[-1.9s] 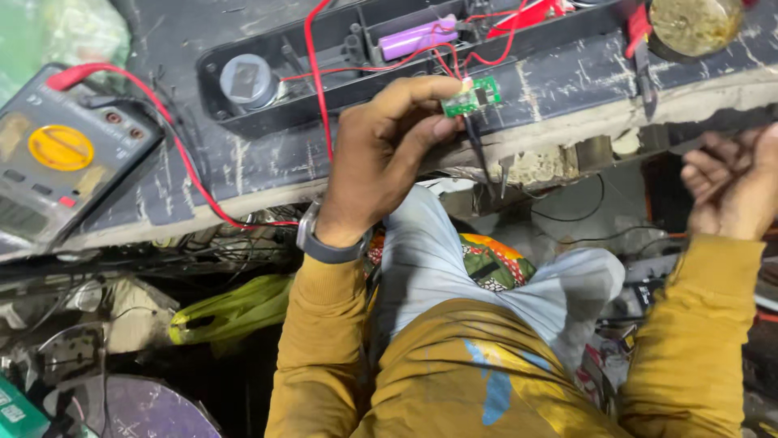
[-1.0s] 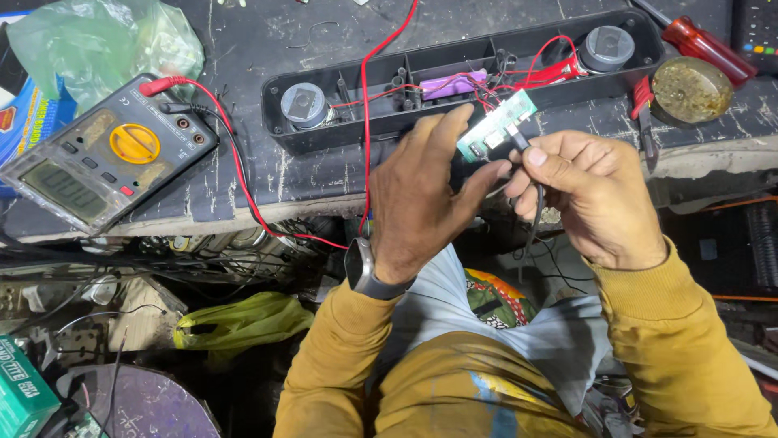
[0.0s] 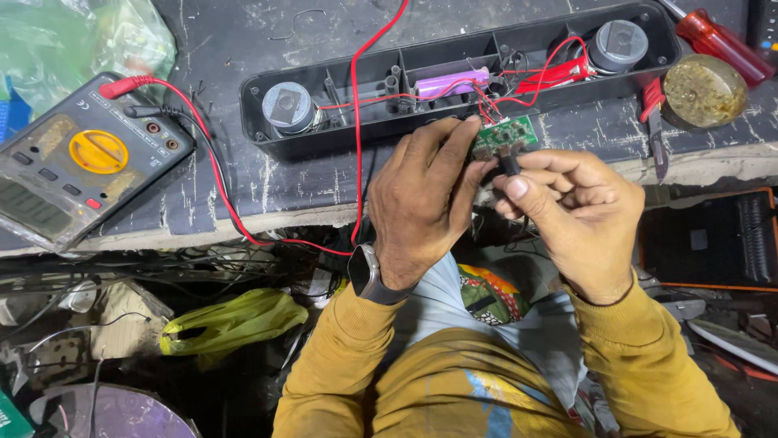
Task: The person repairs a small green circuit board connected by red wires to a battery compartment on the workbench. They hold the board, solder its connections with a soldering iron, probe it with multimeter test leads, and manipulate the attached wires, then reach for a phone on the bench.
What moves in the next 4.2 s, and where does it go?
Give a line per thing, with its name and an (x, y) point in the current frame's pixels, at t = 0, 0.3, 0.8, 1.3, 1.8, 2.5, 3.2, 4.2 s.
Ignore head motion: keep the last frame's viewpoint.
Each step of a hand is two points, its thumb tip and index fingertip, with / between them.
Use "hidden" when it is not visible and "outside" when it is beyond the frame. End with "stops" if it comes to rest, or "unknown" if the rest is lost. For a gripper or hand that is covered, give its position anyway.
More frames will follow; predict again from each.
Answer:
small green circuit board: (501, 137) (503, 136) (504, 126) (505, 126) (499, 122) (500, 120) (501, 132) (499, 128)
right hand: (519, 183)/(522, 159) (519, 176)/(527, 151) (524, 160)/(535, 151) (526, 159)/(540, 138) (526, 160)/(534, 117) (533, 157)/(557, 145) (525, 159)/(527, 150) (524, 162)/(533, 123)

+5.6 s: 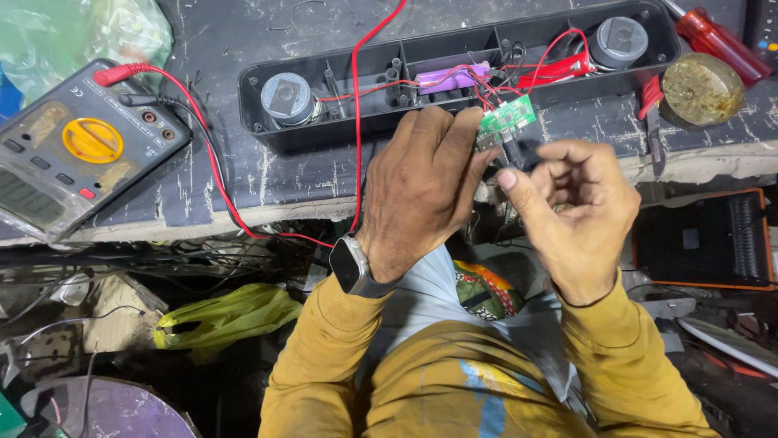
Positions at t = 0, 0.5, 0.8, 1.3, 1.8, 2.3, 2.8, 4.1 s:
small green circuit board: (501, 123) (495, 129) (495, 131) (498, 130) (496, 131) (496, 134) stops
black USB charging cable: (517, 167) (500, 178) (505, 178) (505, 173) (507, 169) (508, 175) (510, 177) (511, 196)
right hand: (505, 179)/(538, 152) (494, 178)/(509, 172) (500, 178)/(509, 170) (507, 166)/(510, 148) (512, 164)/(522, 136) (515, 164)/(521, 134) (516, 164)/(531, 134) (516, 171)/(522, 142)

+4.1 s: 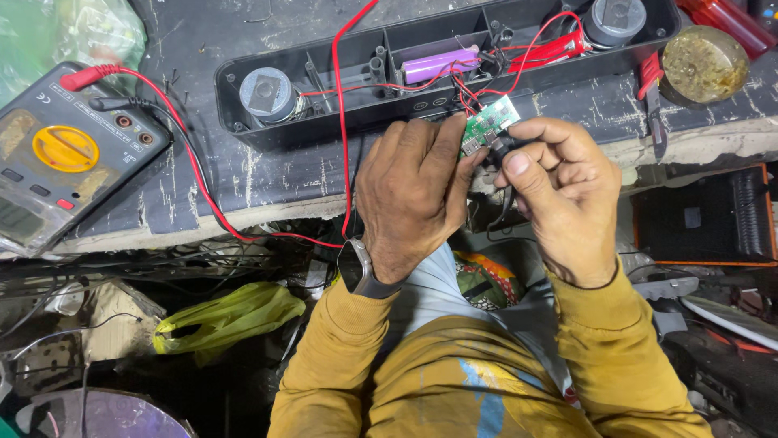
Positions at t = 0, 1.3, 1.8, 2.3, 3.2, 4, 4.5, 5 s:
left hand: (478, 152)/(464, 112) (478, 162)/(468, 120) (477, 165)/(468, 121) (476, 162)/(468, 116) (483, 157)/(463, 112) (485, 164)/(461, 105) (457, 187)/(427, 180) (445, 198)/(427, 207)
right hand: (511, 158)/(517, 128) (507, 158)/(543, 147) (507, 158)/(544, 155) (511, 162)/(547, 165) (516, 163)/(545, 152) stops

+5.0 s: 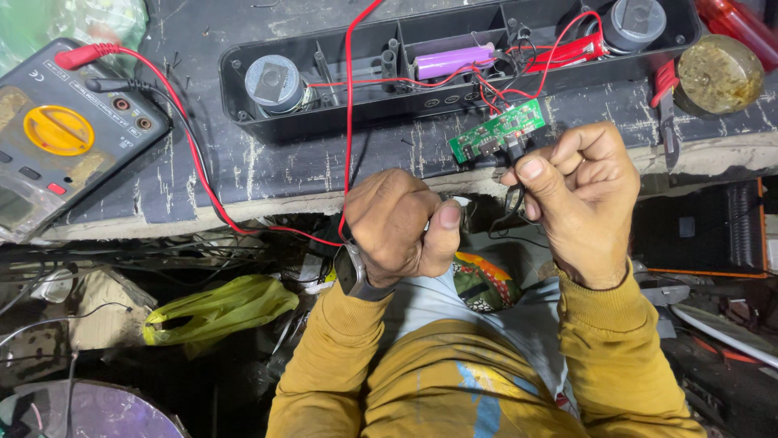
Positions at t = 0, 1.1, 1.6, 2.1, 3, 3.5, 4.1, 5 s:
black USB charging cable: (519, 186) (518, 188) (519, 188) (520, 189) (526, 179) (518, 171) (514, 188) (517, 187)

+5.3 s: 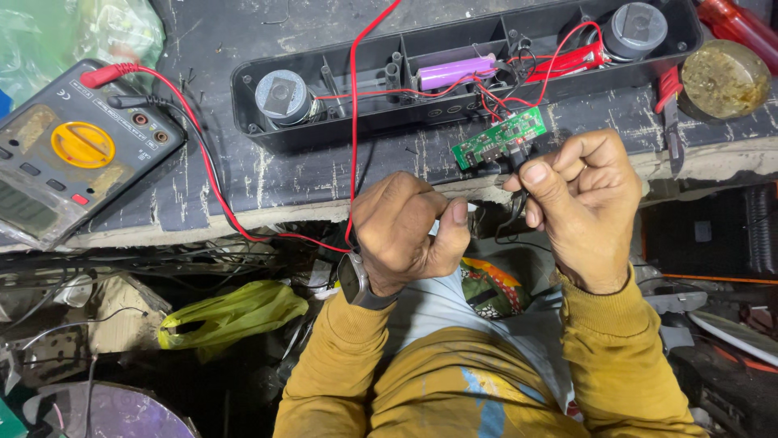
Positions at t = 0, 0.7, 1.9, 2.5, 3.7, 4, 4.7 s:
small green circuit board: (498, 139) (500, 138) (501, 141) (499, 143) (498, 140) (494, 139) (501, 118)
black USB charging cable: (523, 192) (524, 193) (528, 190) (519, 191) (520, 178) (521, 178) (518, 152)
left hand: (460, 197)/(442, 205) (471, 181)/(441, 170) (474, 174)/(458, 141) (473, 176)/(456, 140) (472, 171)/(453, 140) (491, 172)/(454, 118) (500, 152)/(473, 116)
right hand: (533, 164)/(562, 161) (535, 164)/(562, 162) (546, 163)/(563, 152) (535, 149)/(580, 111) (528, 180)/(536, 147) (526, 172)/(532, 143) (523, 155)/(527, 128)

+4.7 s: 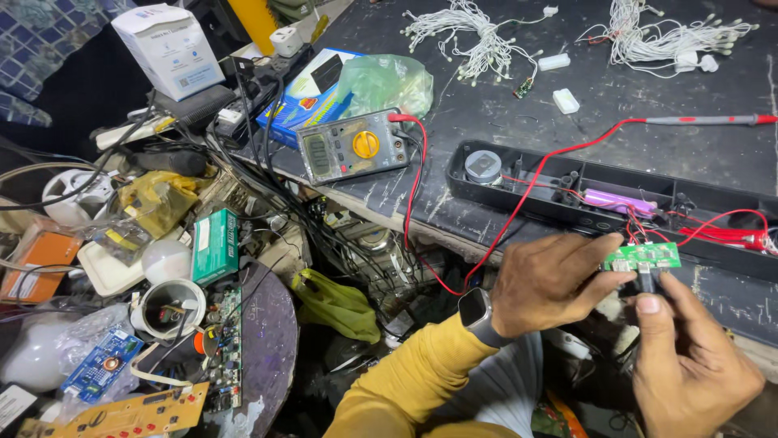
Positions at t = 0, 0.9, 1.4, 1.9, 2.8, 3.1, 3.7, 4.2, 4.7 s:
small green circuit board: (641, 257) (655, 263) (651, 264) (651, 264) (648, 264) (646, 259) (637, 257) stops
left hand: (627, 280)/(613, 242) (637, 282)/(634, 242) (634, 279)/(630, 238) (630, 281)/(626, 237) (629, 282)/(625, 238) (627, 281)/(623, 236) (626, 280)/(608, 220) (628, 283)/(584, 208) (627, 284)/(582, 206)
right hand: (651, 299)/(666, 280) (658, 310)/(674, 284) (654, 310)/(671, 288) (653, 306)/(670, 284) (651, 311)/(667, 286) (679, 314)/(729, 289) (619, 301)/(681, 258) (662, 312)/(690, 303) (648, 307)/(669, 281)

